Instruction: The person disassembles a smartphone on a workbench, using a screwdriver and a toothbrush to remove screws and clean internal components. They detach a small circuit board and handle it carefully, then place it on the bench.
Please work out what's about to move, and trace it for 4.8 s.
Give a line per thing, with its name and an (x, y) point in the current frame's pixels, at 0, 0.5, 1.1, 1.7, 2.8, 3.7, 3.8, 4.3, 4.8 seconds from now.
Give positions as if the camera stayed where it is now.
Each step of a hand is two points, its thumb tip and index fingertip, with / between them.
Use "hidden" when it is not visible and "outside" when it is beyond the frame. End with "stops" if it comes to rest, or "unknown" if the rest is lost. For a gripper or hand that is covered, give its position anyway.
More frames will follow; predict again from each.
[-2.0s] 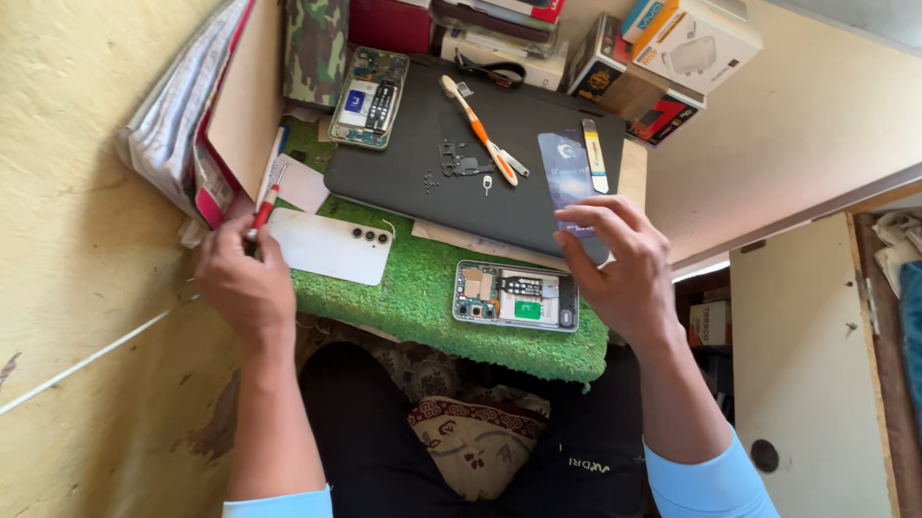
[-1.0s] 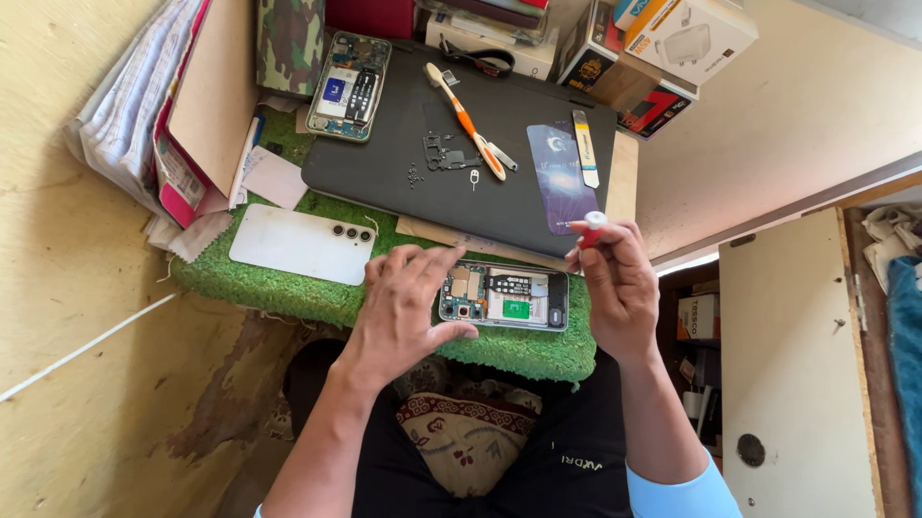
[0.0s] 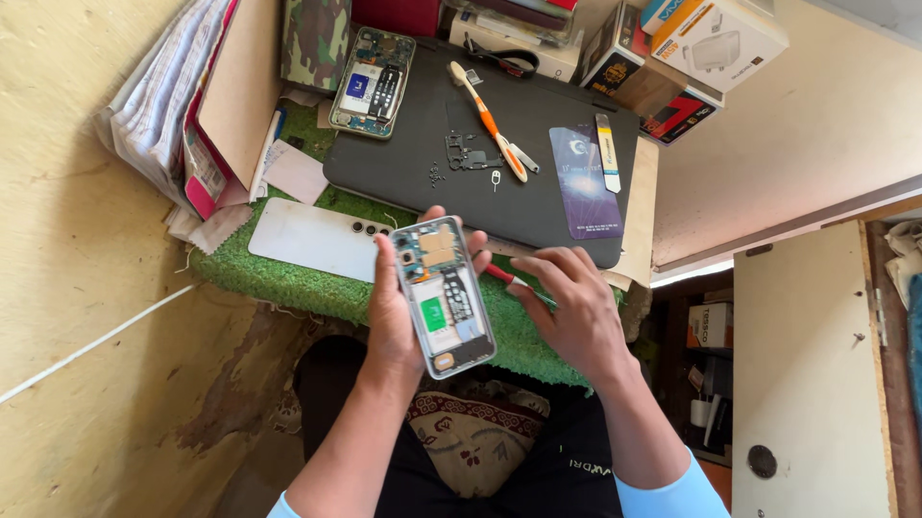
opened smartphone with green battery sticker: (444, 296) (460, 278) (465, 264) (435, 266) (422, 273) (436, 273) (438, 274) (445, 282) (446, 289)
red precision screwdriver: (503, 275) hidden hidden (500, 301) (540, 292) (510, 271) (510, 265) (519, 262) (525, 279)
small black speaker module: (464, 354) (470, 335) (476, 319) (467, 315) (466, 322) (469, 323) (471, 324) (478, 332) (471, 349)
black and orange flex cable: (457, 298) (471, 279) (478, 268) (451, 270) (439, 279) (453, 280) (454, 282) (460, 288) (463, 293)
left hand: (376, 237)/(442, 215) (425, 250)/(478, 226) (473, 277)/(472, 221) (455, 306)/(432, 226) (454, 322)/(420, 241) (462, 319)/(430, 238) (464, 320)/(433, 242) (469, 330)/(430, 233) (428, 294)/(429, 233)
right hand: (514, 290)/(519, 264) (468, 360)/(484, 287) (479, 338)/(496, 303) (503, 326)/(522, 291) (506, 307)/(534, 277) (494, 296)/(509, 269) (494, 296)/(506, 268) (497, 292)/(507, 260) (504, 312)/(511, 285)

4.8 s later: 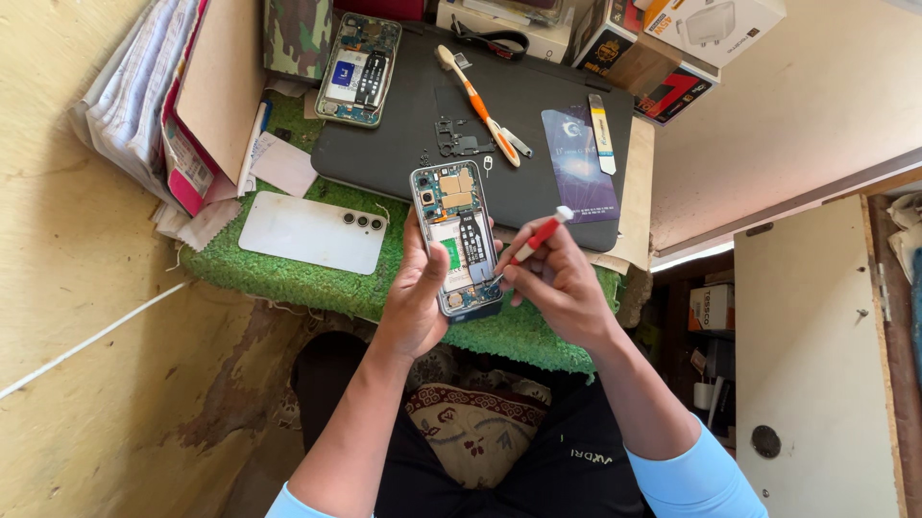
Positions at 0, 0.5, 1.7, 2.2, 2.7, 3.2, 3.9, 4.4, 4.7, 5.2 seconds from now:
opened smartphone with green battery sticker: (457, 239) (417, 238) (387, 259) (354, 276) (304, 290) (306, 292) (311, 287) (307, 287) (312, 300) (323, 315)
red precision screwdriver: (530, 245) (527, 267) (488, 294) stops
orange and white toothbrush: (478, 107) (478, 107) (478, 107) (444, 106) (451, 356) (432, 368) (444, 354) (451, 339) (492, 309) (423, 359)
small black speaker module: (480, 312) (462, 326) stops
black and orange flex cable: (473, 240) (434, 238) (407, 259) (373, 276) (323, 289) (325, 289) (329, 282) (324, 283) (330, 299) (342, 314)
left hand: (438, 247)/(437, 193) (380, 251)/(397, 200) (324, 273)/(382, 217) (288, 267)/(363, 216) (237, 298)/(305, 241) (240, 302)/(306, 243) (250, 295)/(308, 240) (244, 292)/(305, 240) (246, 298)/(315, 248) (265, 300)/(356, 284)
right hand: (512, 269)/(518, 243) (550, 288)/(554, 275) (492, 272)/(502, 266) (420, 117)/(419, 85) (446, 410)/(411, 369) (431, 425)/(401, 384) (444, 411)/(414, 372) (450, 395)/(427, 354) (465, 345)/(461, 328) (375, 366)/(369, 348)

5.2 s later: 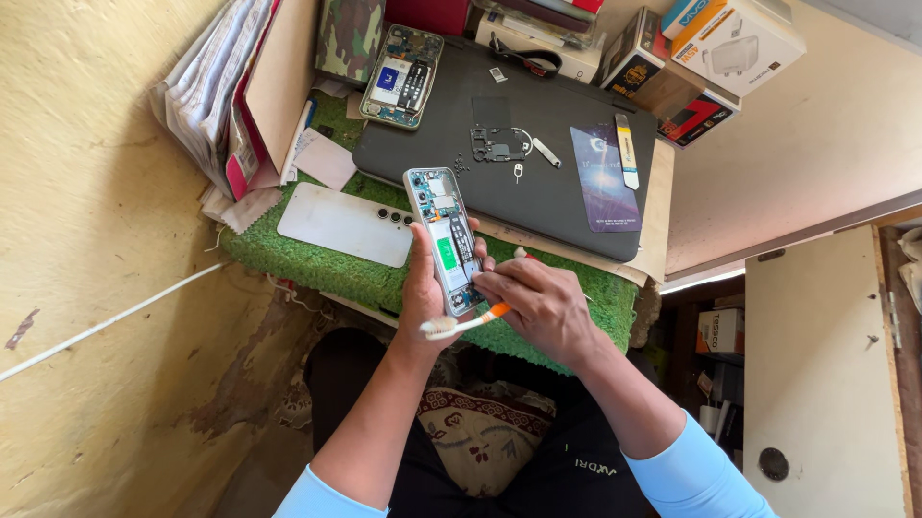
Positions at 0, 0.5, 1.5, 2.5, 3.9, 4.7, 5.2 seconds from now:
opened smartphone with green battery sticker: (447, 242) (443, 235) (449, 233) (452, 230) (480, 237) (486, 232) (490, 229)
orange and white toothbrush: (491, 314) (486, 324) (505, 311) (519, 305) (643, 222) (611, 242) (557, 209)
black and orange flex cable: (462, 242) (461, 241) (464, 240) (466, 239) (552, 218) (553, 196) (553, 196)
left hand: (406, 223)/(472, 219) (407, 215)/(470, 212) (408, 214)/(474, 211) (405, 213)/(471, 193) (445, 220)/(500, 202) (444, 217)/(499, 195) (446, 217)/(506, 195)
right hand: (480, 292)/(478, 275) (478, 290)/(471, 269) (492, 283)/(482, 268) (486, 289)/(496, 257) (595, 210)/(601, 181) (620, 243)/(606, 211) (592, 218)/(594, 208)

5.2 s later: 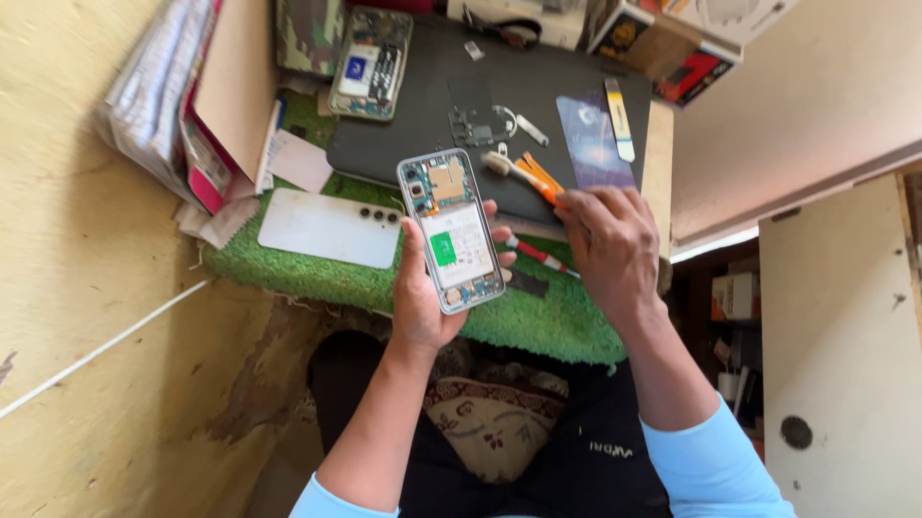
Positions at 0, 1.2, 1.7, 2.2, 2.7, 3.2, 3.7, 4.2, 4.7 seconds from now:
opened smartphone with green battery sticker: (451, 230) (473, 236) (475, 212) (479, 191) (471, 185) (465, 194) (471, 194) (471, 198) (465, 204)
small silver pry tool: (532, 129) (537, 133) (587, 110) (528, 237) (514, 239) (489, 238) (491, 239) (493, 241) (489, 246)
left hand: (400, 224)/(466, 191) (432, 231)/(490, 197) (437, 205)/(489, 179) (442, 184)/(495, 167) (443, 179)/(484, 164) (443, 192)/(473, 173) (448, 193)/(479, 177) (449, 192)/(482, 175) (444, 201)/(477, 184)
right hand: (562, 205)/(563, 195) (539, 133)/(533, 124) (580, 134)/(574, 127) (536, 227)/(538, 215) (530, 228)/(520, 222) (482, 243)/(484, 233) (487, 248)/(488, 236) (490, 257)/(490, 242) (485, 262)/(484, 249)

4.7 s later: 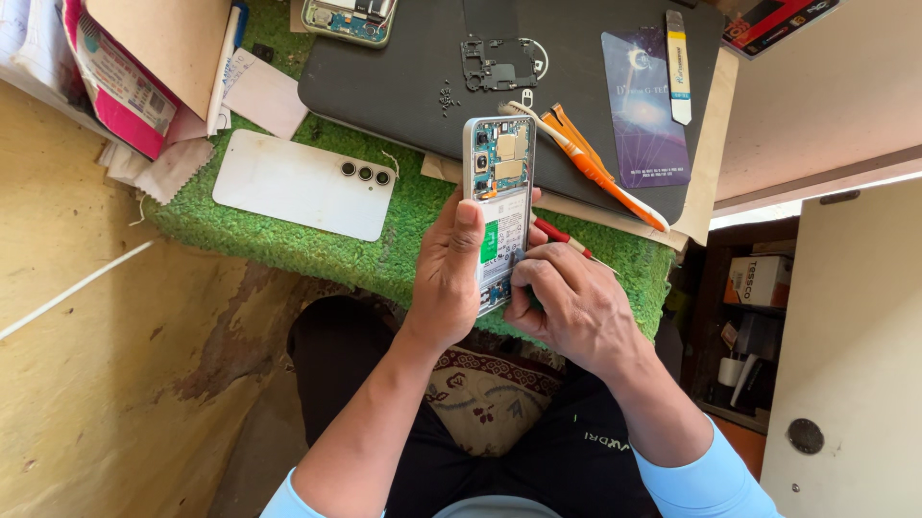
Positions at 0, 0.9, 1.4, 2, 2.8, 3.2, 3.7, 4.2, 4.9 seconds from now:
opened smartphone with green battery sticker: (498, 214) (495, 222) (491, 226) (498, 230) (466, 228) (465, 227) (486, 244) (499, 244) (506, 245)
small silver pry tool: (517, 256) (535, 265) (518, 275) (532, 279) hidden hidden hidden (554, 277) (557, 284)
left hand: (465, 212)/(517, 178) (457, 219)/(515, 184) (451, 222)/(513, 188) (451, 224)/(518, 196) (427, 251)/(473, 179) (433, 257)/(474, 183) (466, 293)/(490, 200) (460, 260)/(507, 189) (465, 248)/(530, 208)
right hand: (515, 291)/(519, 280) (530, 301)/(534, 284) (521, 303)/(522, 294) (535, 307)/(540, 302) (529, 275)/(534, 271) (524, 285)/(530, 271) (537, 289)/(541, 276) (545, 313)/(552, 300) (559, 324)/(567, 309)

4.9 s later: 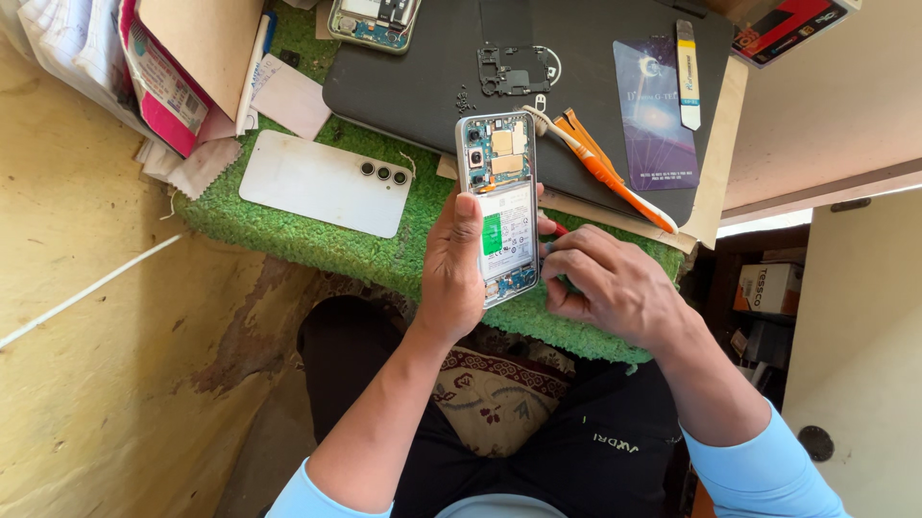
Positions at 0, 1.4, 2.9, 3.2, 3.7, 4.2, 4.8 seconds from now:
right hand: (546, 287)/(552, 271) (538, 298)/(531, 276) (538, 305)/(565, 270) (555, 289)/(560, 269) (526, 296)/(532, 279) (535, 294)/(544, 277) (527, 293)/(530, 276)

